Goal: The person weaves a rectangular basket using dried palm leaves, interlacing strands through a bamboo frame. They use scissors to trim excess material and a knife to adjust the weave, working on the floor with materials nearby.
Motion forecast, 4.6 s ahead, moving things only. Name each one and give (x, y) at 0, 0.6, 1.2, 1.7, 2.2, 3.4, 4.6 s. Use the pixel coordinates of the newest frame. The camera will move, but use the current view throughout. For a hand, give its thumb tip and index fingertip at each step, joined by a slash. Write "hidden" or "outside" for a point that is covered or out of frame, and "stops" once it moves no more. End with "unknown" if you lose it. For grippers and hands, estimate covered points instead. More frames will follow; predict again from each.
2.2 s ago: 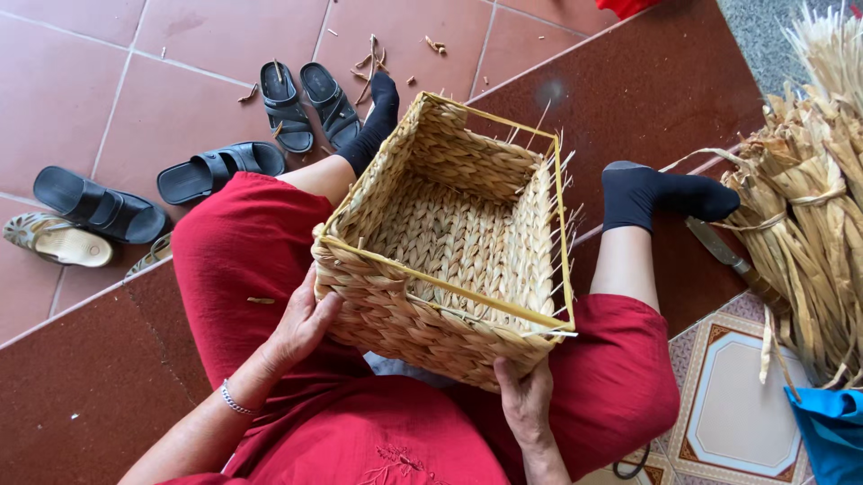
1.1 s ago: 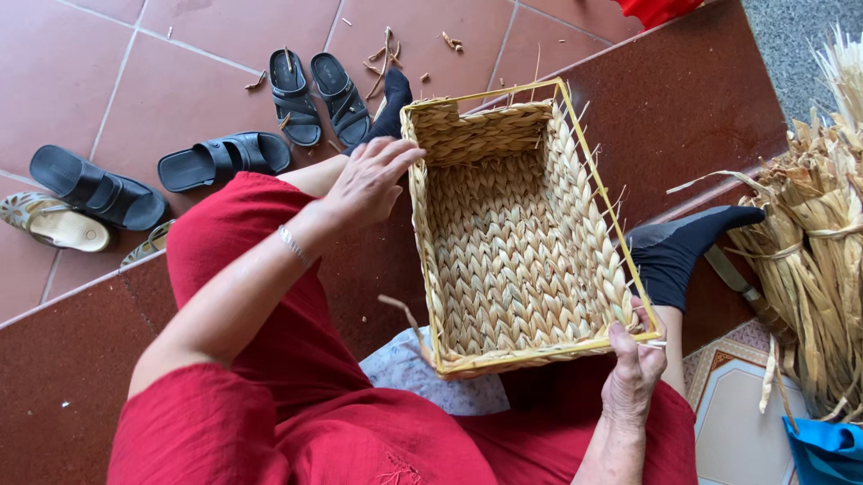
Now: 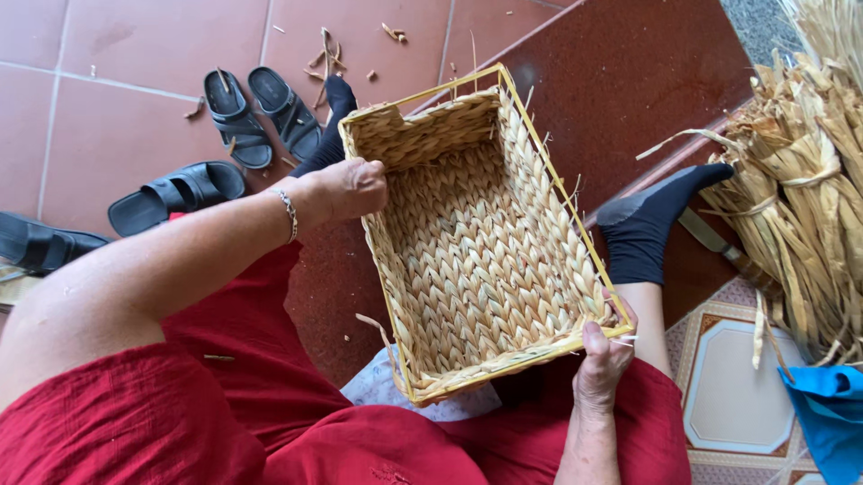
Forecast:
rectangular woven basket: (479, 242) (450, 215) (457, 180) (479, 194) (489, 222) (473, 253) (491, 278)
left hand: (362, 202)/(360, 202) (336, 175)/(338, 124) (368, 188)/(374, 143) (387, 147)/(428, 88) (389, 178)/(446, 123) (621, 234)/(619, 229) (689, 261)/(686, 266)
right hand: (593, 329)/(613, 293) (576, 300)/(596, 268) (565, 275)/(583, 240) (450, 410)/(462, 379) (439, 443)/(441, 423) (633, 410)/(629, 411) (781, 282)/(773, 262)

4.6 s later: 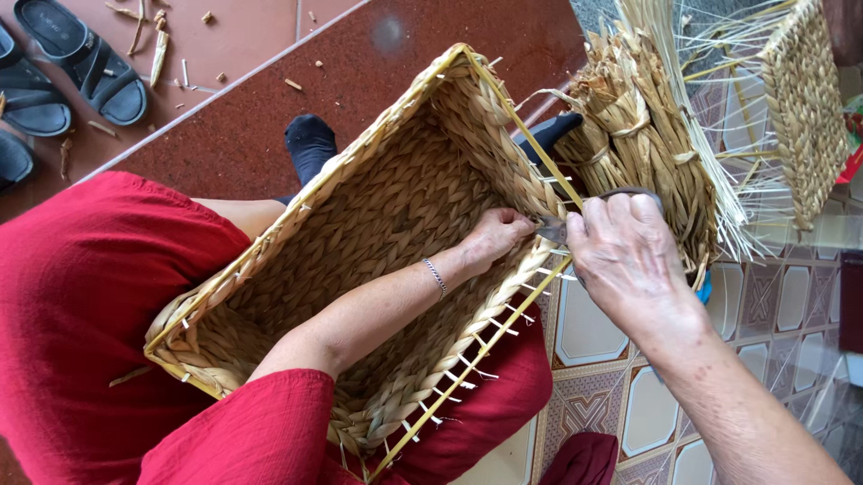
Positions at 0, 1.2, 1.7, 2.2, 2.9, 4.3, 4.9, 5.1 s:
rectangular woven basket: (378, 263) (387, 258) (394, 265) (392, 260) (392, 261) (420, 262) (420, 262) (428, 256)
metal scissors: (580, 226) (573, 235) (595, 247) (622, 259) (617, 267) (626, 343) (608, 346) (578, 363)
left hand: (534, 225)/(533, 230) (520, 217)/(518, 216) (533, 222)/(530, 226) (554, 247)/(554, 243) (547, 250)/(555, 243) unknown
right hand: (588, 237)/(583, 223) (582, 240)/(590, 235) (606, 261)/(619, 245) (628, 292)/(647, 253) (623, 298)/(640, 260) (618, 356)/(643, 338) (600, 365)/(619, 356) (569, 370)/(582, 364)

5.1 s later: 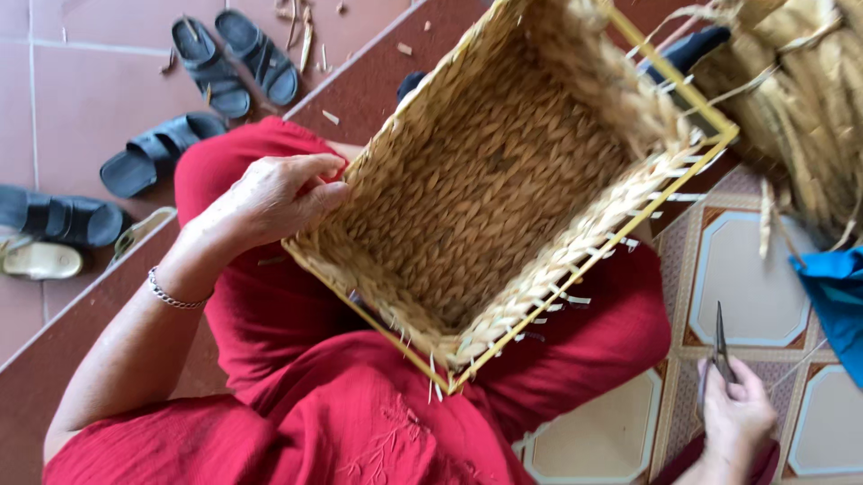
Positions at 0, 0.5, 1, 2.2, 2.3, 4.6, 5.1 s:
rectangular woven basket: (499, 182) (507, 190) (500, 194) (379, 186) (376, 178) hidden hidden
metal scissors: (721, 357) (642, 385) (643, 366) (560, 147) (569, 138) (611, 298) (611, 298)
left hand: (343, 193)/(338, 171) (344, 191)/(342, 179) (345, 181)/(347, 168) (257, 150)/(234, 90) (249, 135)/(222, 79) unknown
right hand: (706, 363)/(728, 359) (637, 374)/(652, 369) (622, 360)/(637, 345) (552, 148)/(553, 134) (558, 137)/(550, 129) (859, 88)/outside (860, 111)/outside

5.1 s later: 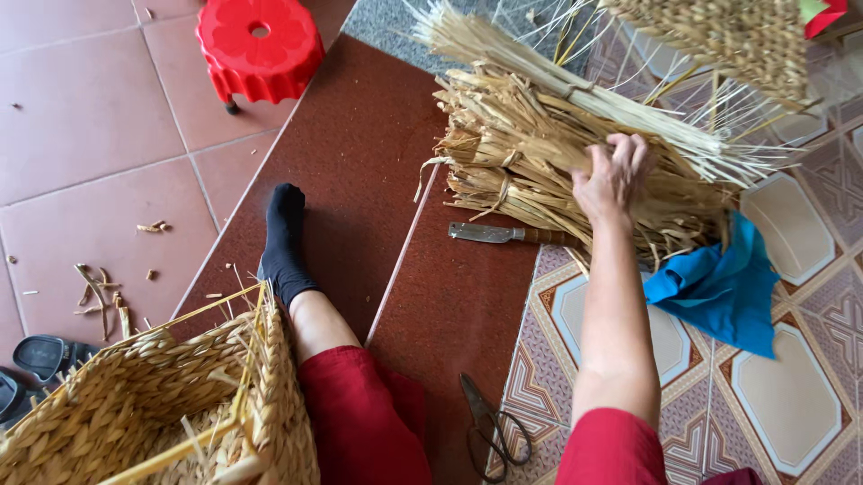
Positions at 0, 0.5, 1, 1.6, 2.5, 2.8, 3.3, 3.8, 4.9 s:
rectangular woven basket: hidden outside outside outside (153, 478) (193, 442) (189, 440) (173, 452) (153, 464)
small bundle of dried leaves: (607, 182) (539, 309) (518, 386) (582, 384) outside stops
dried leaf strand: hidden hidden hidden (379, 411) (322, 408) (320, 374) (272, 374) (262, 375) (242, 380)
right hand: (571, 170)/(587, 151) (548, 314)/(539, 317) (532, 391)/(527, 383) (563, 382)/(583, 344) (349, 406)/(353, 415) (246, 387)/(244, 374) (268, 387)/(279, 382) (262, 371)/(281, 369) (249, 366)/(242, 362)

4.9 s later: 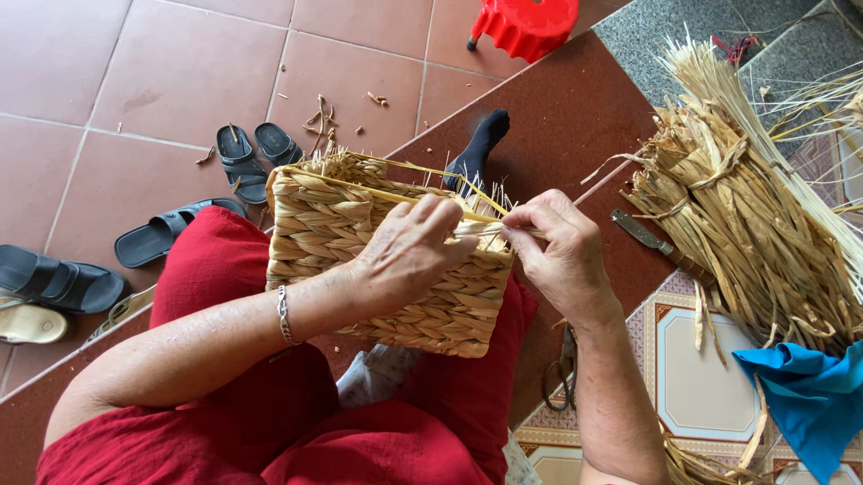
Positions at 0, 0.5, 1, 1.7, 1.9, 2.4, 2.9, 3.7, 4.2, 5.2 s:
dried leaf strand: (491, 233) (455, 261) (459, 248) (462, 260) (472, 260) (488, 274) (489, 279) (507, 261) (512, 276) (512, 277)
left hand: (445, 266)/(471, 238) (402, 286)/(431, 260) (387, 246)/(389, 238) (437, 258)/(449, 245) (451, 251)/(461, 234) (480, 262)/(478, 251) (471, 241)/(470, 230) (474, 251)/(503, 244) (484, 275)/(479, 261) (496, 228)/(498, 202)
right hand: (504, 226)/(508, 220) (462, 302)/(462, 296) (479, 272)/(487, 262) (473, 241)/(470, 239) (473, 257)/(474, 253) (507, 256)/(531, 241) (498, 284)/(520, 294) (537, 254)/(541, 254) (544, 252)/(556, 258) (527, 274)/(525, 278)

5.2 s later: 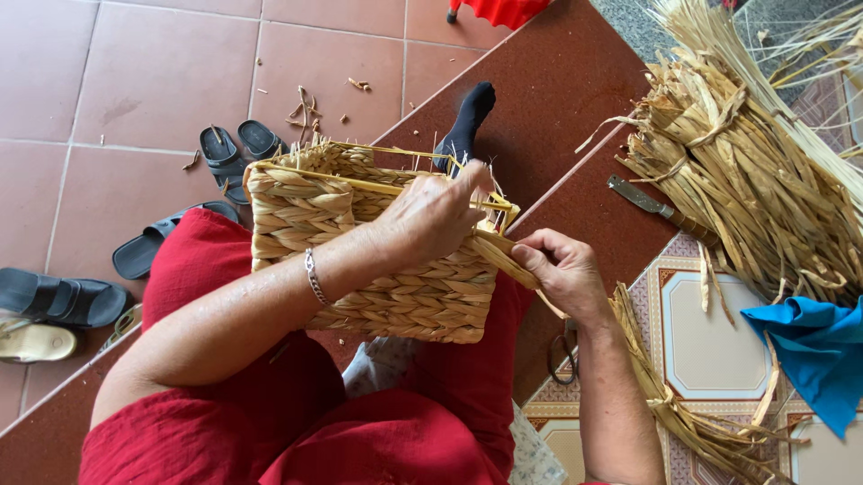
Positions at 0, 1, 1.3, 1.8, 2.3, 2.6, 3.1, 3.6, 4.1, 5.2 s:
rectangular woven basket: (375, 242) (388, 273) (376, 254) (388, 237) (391, 247) (391, 247) (391, 247) (381, 232) stops
small bundle of dried leaves: (661, 397) (661, 397) (661, 397) (661, 397) (661, 397) (598, 364) (707, 352) stops
dried leaf strand: (502, 256) (489, 269) (495, 265) (506, 252) (501, 256) (501, 256) (516, 248) (511, 238) (493, 237) (530, 222)
dried leaf strand: hidden (620, 320) (629, 284) (616, 247) (559, 256) (556, 248) (550, 220) (534, 210) (553, 229) (556, 230)
left hand: (480, 207)/(479, 179) (449, 252)/(450, 243) (451, 251)/(452, 239) (465, 245)/(477, 214) (568, 322)/(593, 305) (532, 304)/(569, 289) (464, 242)/(480, 231) (474, 213)/(475, 185) (458, 258)/(465, 244) (489, 229)/(497, 211)
right hand: (518, 251)/(517, 255) (625, 316)/(625, 317) (637, 285)/(632, 281) (628, 252)/(627, 250) (595, 339)/(601, 313) (567, 348)/(574, 319) (657, 317)/(668, 294) (547, 216)/(550, 217) (493, 224)/(508, 217) (535, 227)/(547, 209)

